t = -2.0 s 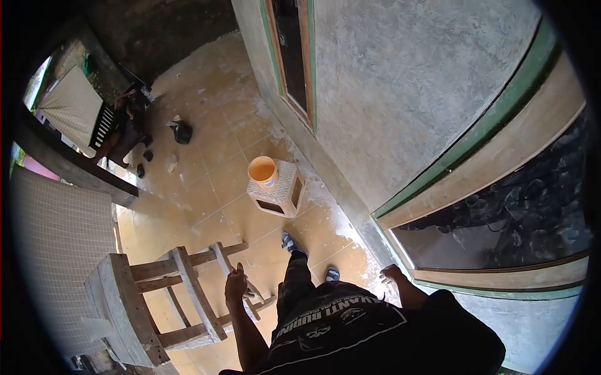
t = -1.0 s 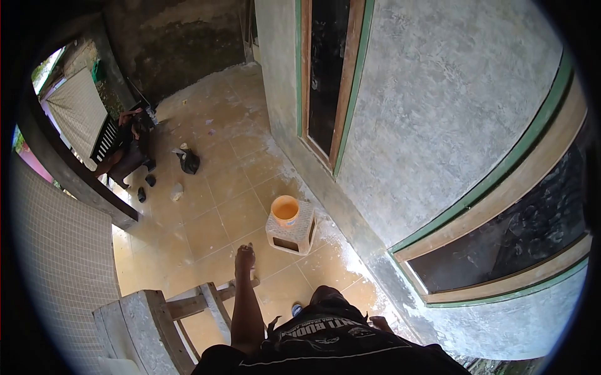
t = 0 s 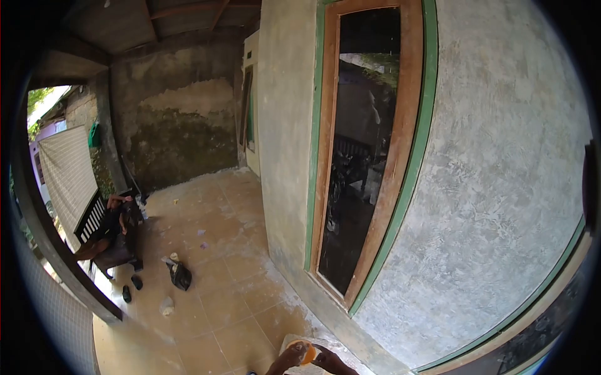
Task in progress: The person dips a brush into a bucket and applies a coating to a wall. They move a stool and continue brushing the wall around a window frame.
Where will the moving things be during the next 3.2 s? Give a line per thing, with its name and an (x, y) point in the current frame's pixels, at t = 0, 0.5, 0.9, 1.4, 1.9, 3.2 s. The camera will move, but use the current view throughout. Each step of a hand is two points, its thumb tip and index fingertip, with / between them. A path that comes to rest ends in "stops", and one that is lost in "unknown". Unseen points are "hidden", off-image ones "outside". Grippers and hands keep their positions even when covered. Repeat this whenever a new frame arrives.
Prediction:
wide paintbrush with pale handle: (308, 349) (304, 360) (300, 369) outside outside outside
left hand: (307, 345)/(306, 349) (284, 331)/(282, 330) (269, 318)/(273, 317) (270, 303)/(272, 304) (267, 275)/(267, 278) (224, 293)/(224, 294)
right hand: (313, 361)/(314, 349) (283, 336)/(288, 333) (303, 364)/(293, 367) outside outside outside

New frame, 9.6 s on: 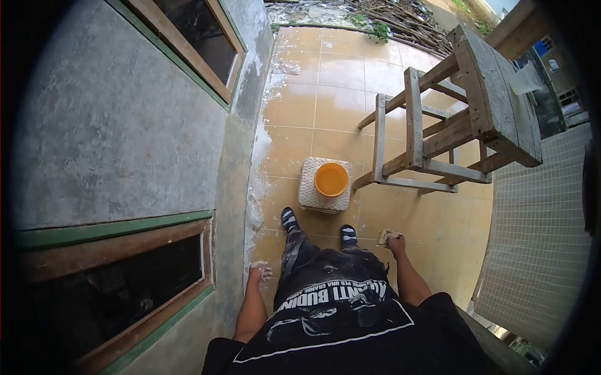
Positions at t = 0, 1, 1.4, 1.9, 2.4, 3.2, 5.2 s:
wide paintbrush with pale handle: (387, 237) (335, 179) (330, 176) (335, 174) (326, 178) (332, 146) hidden
left hand: (264, 262)/(267, 262) (252, 232)/(254, 232) (254, 245)/(256, 245) (244, 244)/(246, 244) (239, 248)/(241, 248) (253, 315)/(255, 312) unknown
right hand: (388, 234)/(388, 230) (335, 183)/(339, 177) (329, 177)/(331, 172) (337, 178)/(339, 174) (331, 183)/(331, 178) (349, 158)/(341, 148) unknown

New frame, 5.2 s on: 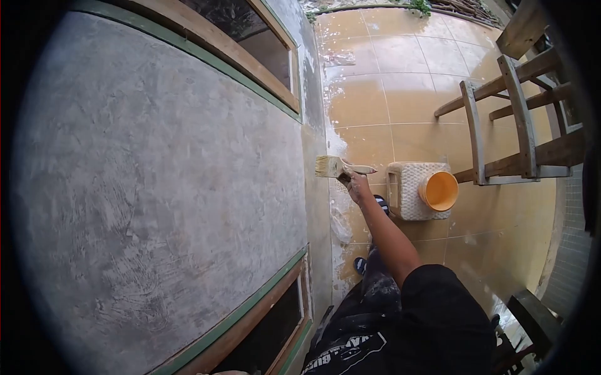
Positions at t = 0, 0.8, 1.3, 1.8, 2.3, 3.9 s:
wide paintbrush with pale handle: hidden (326, 128) (317, 128) (321, 126) (308, 126) (307, 121)

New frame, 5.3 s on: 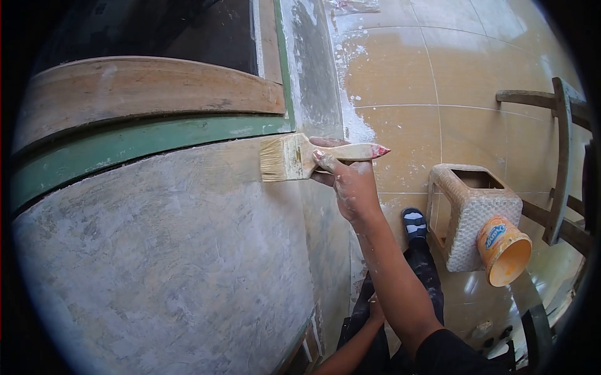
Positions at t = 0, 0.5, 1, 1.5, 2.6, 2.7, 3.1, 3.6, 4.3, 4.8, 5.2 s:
wide paintbrush with pale handle: (312, 156) (310, 151) (322, 192) (326, 186) (315, 184) (324, 179) (269, 240) (311, 185) (326, 160) (327, 205) (303, 250)
right hand: (312, 155)/(308, 141) (324, 152)/(319, 139) (329, 196)/(328, 185) (325, 196)/(325, 187) (319, 192)/(318, 185) (325, 187)/(324, 179) (283, 252)/(278, 244) (316, 195)/(311, 187) (326, 170)/(325, 163) (329, 212)/(329, 204) (313, 254)/(308, 249)

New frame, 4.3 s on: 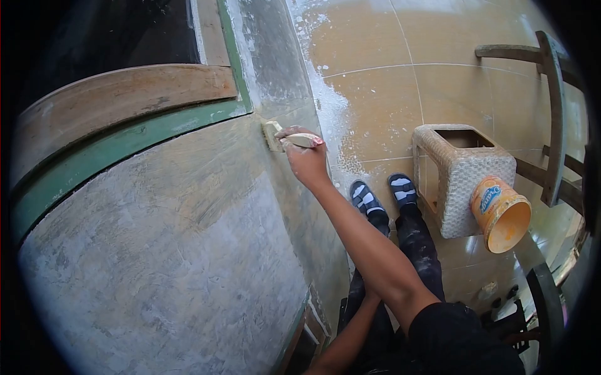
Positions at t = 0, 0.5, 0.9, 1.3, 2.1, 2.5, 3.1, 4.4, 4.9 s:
wide paintbrush with pale handle: (285, 138) (296, 186) (268, 241) (302, 176) (307, 173) (259, 222) (278, 245) (300, 197) (286, 236)
right hand: (286, 148)/(283, 141) (299, 192)/(299, 184) (280, 244)/(273, 240) (303, 191)/(299, 188) (305, 186)/(301, 182) (275, 232)/(269, 229) (291, 251)/(286, 245) (306, 208)/(303, 206) (290, 243)/(292, 238)

